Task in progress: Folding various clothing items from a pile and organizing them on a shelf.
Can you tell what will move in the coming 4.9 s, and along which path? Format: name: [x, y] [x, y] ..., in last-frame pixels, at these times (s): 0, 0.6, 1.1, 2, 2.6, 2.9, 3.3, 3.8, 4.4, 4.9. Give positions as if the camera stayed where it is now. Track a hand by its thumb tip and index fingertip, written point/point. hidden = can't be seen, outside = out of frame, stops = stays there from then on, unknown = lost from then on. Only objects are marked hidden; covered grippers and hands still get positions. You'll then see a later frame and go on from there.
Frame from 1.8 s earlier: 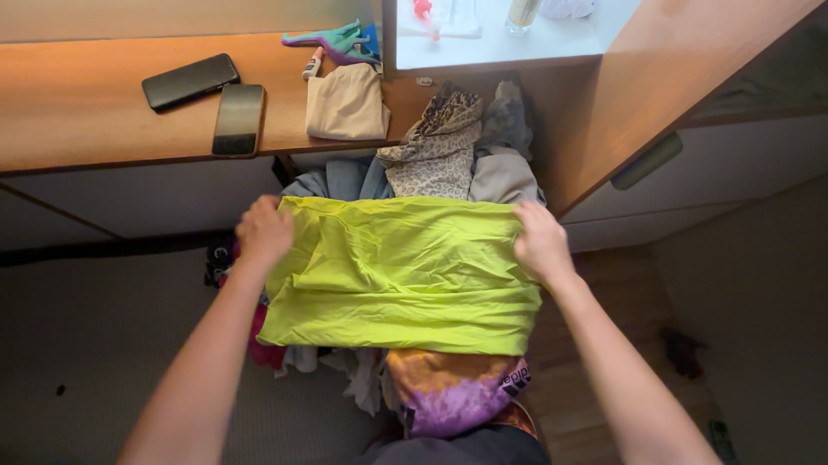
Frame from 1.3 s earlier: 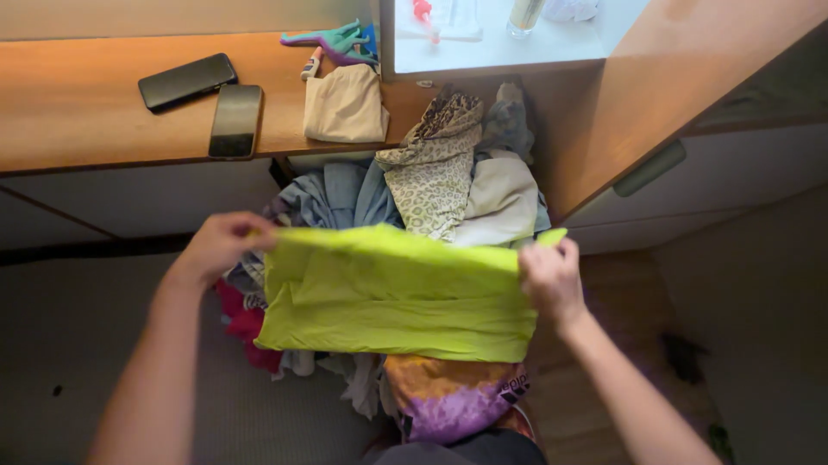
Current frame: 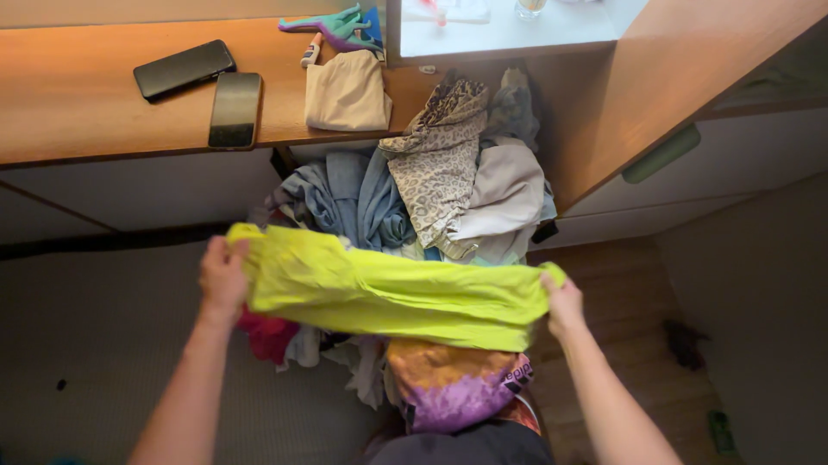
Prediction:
neon yellow T-shirt: [395, 292] [401, 283] [453, 291] [409, 285] [464, 275] [532, 320] [714, 213] outside outside outside
left hand: [244, 242]/[240, 254] [256, 219]/[249, 225] [284, 238]/[294, 235] [325, 245]/[329, 230] [529, 327]/[516, 292] [514, 289]/[510, 223] [681, 197]/[658, 173] [586, 132]/[563, 109] [519, 101]/[496, 90] [486, 262]/[471, 252]
right hand: [541, 273]/[539, 275] [554, 289]/[537, 293] [630, 282]/[596, 277] [518, 273]/[538, 265] [529, 271]/[499, 264] [565, 304]/[539, 265] outside/[755, 210] outside outside [681, 170]/[695, 165]

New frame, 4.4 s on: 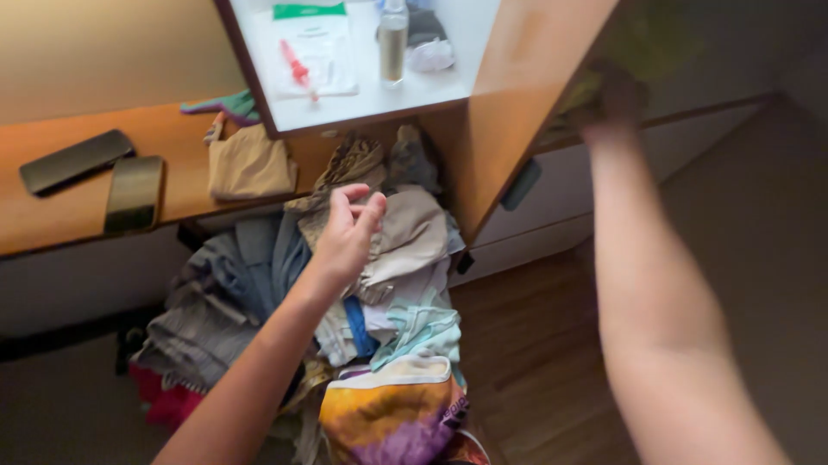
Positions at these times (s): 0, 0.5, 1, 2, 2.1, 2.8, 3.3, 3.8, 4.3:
neon yellow T-shirt: [640, 45] [626, 95] stops
purple, orange and navy tie-dye shorts: [392, 416] [392, 416] [412, 430] [313, 346] [317, 346] [396, 338] [352, 65] [359, 83] [356, 78]
leopard-print shorts: [339, 178] [339, 178] [339, 178] [339, 178] [339, 178] [339, 178] [339, 178] [339, 178] [350, 231]
left hand: [378, 202]/[365, 191] [390, 343]/[376, 334] [393, 389]/[394, 387] [311, 373]/[305, 322] [295, 351]/[287, 325] [322, 289]/[303, 278] [323, 303]/[312, 296] [313, 309]/[305, 304] [368, 299]/[351, 281]
right hand: [600, 56]/[604, 44] [535, 243]/[544, 238] [470, 359]/[468, 357] [391, 344]/[413, 256] [410, 345]/[403, 312] [455, 316]/[441, 293] [384, 88]/[368, 83] [390, 100]/[380, 102] [391, 294]/[399, 289]

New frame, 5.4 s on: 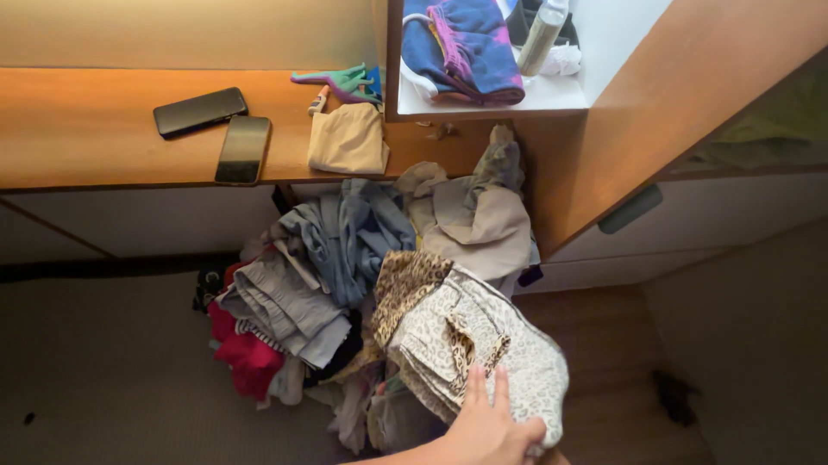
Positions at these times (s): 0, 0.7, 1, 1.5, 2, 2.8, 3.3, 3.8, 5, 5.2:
leopard-print shorts: [468, 346] [472, 294] [473, 290] [464, 256] [451, 158] stops
beige elastic-waist shorts: [485, 232] [485, 232] [485, 232] [485, 232] [485, 232] [522, 225] [600, 198] [566, 253] [428, 297] [341, 264]
left hand: [533, 456]/[534, 427] [409, 284]/[424, 271] [409, 300]/[427, 284] [438, 252]/[451, 244] [437, 167]/[440, 155] [457, 271]/[437, 253] [545, 258]/[535, 222] [484, 302]/[490, 283] [406, 258]/[419, 234] [349, 217]/[361, 196]
right hand: [501, 265]/[465, 261] [556, 293]/[492, 261] [510, 291]/[481, 278] [517, 266]/[492, 269] [455, 297]/[476, 266] [451, 297]/[472, 265] [525, 234]/[520, 214] [564, 229]/[549, 224] [479, 256]/[460, 251] [440, 277]/[442, 274]

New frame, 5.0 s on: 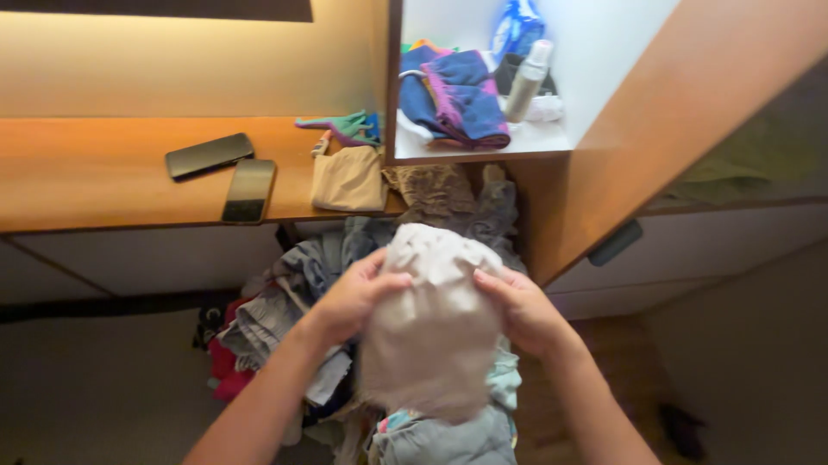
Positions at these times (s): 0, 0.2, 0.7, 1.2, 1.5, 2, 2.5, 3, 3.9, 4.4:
beige elastic-waist shorts: [431, 316] [347, 291] [284, 184] [284, 174] stops
blue shorts: [330, 256] [330, 256] [330, 256] [330, 256] [367, 254] [391, 238] [469, 262] [480, 306] [474, 315] [475, 322]
left hand: [408, 279]/[420, 255] [352, 240]/[363, 219] [276, 154]/[258, 126] [376, 273]/[326, 246] [398, 294]/[354, 277] [366, 246]/[371, 244] [406, 281]/[415, 251] [444, 340]/[434, 305] [430, 304]/[426, 294] [434, 302]/[402, 291]
right hand: [477, 275]/[459, 271] [439, 297]/[441, 293] [421, 329]/[428, 296] [421, 323]/[428, 292] [426, 326]/[431, 293] [459, 294]/[449, 290] [536, 269]/[508, 252] [529, 308]/[491, 308] [474, 373]/[492, 333] [523, 346]/[516, 351]

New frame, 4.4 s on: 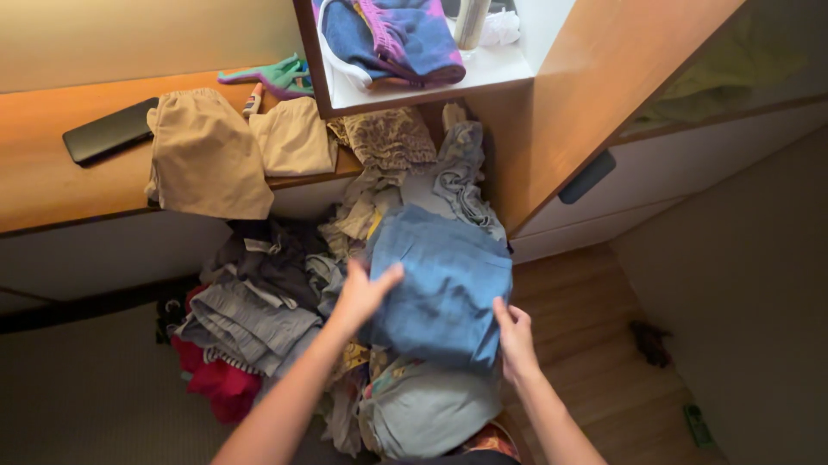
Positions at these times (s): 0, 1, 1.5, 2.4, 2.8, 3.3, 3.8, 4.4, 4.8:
blue shorts: [440, 287] [443, 206] [409, 156] [381, 41] [385, 39] [380, 70] stops
light gray garment: [450, 196] [450, 196] [450, 196] [450, 196] [431, 165] [377, 215] [347, 226] [346, 228] [299, 172]
pastel multicolor tie-dye shorts: hidden hidden hidden hidden hidden [435, 176] [435, 176] [375, 198] [389, 165]
left hand: [398, 269]/[364, 262] [357, 206]/[382, 186] [379, 180]/[404, 183] [360, 66]/[345, 43] [401, 141]/[409, 113] [408, 146]/[406, 112] [356, 226]/[355, 214] [355, 246]/[339, 217] [367, 148]/[363, 136]
right hand: [497, 301]/[492, 306] [550, 228]/[508, 207] [505, 163]/[483, 151] [454, 78]/[460, 58] [436, 188]/[473, 153] [399, 242]/[399, 201] [367, 252]/[357, 239] [375, 201]/[388, 182] [366, 134]/[387, 142]

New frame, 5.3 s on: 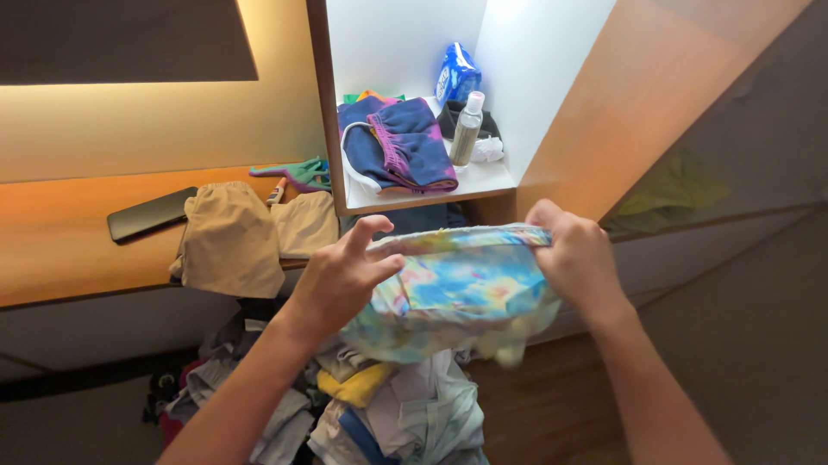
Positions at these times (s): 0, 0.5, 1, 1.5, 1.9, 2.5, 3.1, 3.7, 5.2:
pastel multicolor tie-dye shorts: [453, 291] [442, 240] [329, 360] [409, 278] [342, 293] [397, 239] [408, 300] [407, 352] [388, 377]
left hand: [383, 267]/[388, 263] [411, 255]/[394, 224] [374, 308]/[406, 260] [233, 275]/[226, 287] [132, 188]/[153, 208] [202, 156]/[209, 148] [408, 244]/[432, 228] [335, 440]/[352, 420] [409, 463]/[423, 440]
right hand: [527, 231]/[533, 228] [565, 222]/[499, 207] [514, 339]/[474, 303] [544, 269]/[540, 264] [555, 212]/[550, 203] [558, 195]/[538, 195] [464, 314]/[441, 254] [456, 438]/[450, 430] [392, 374]/[395, 357]

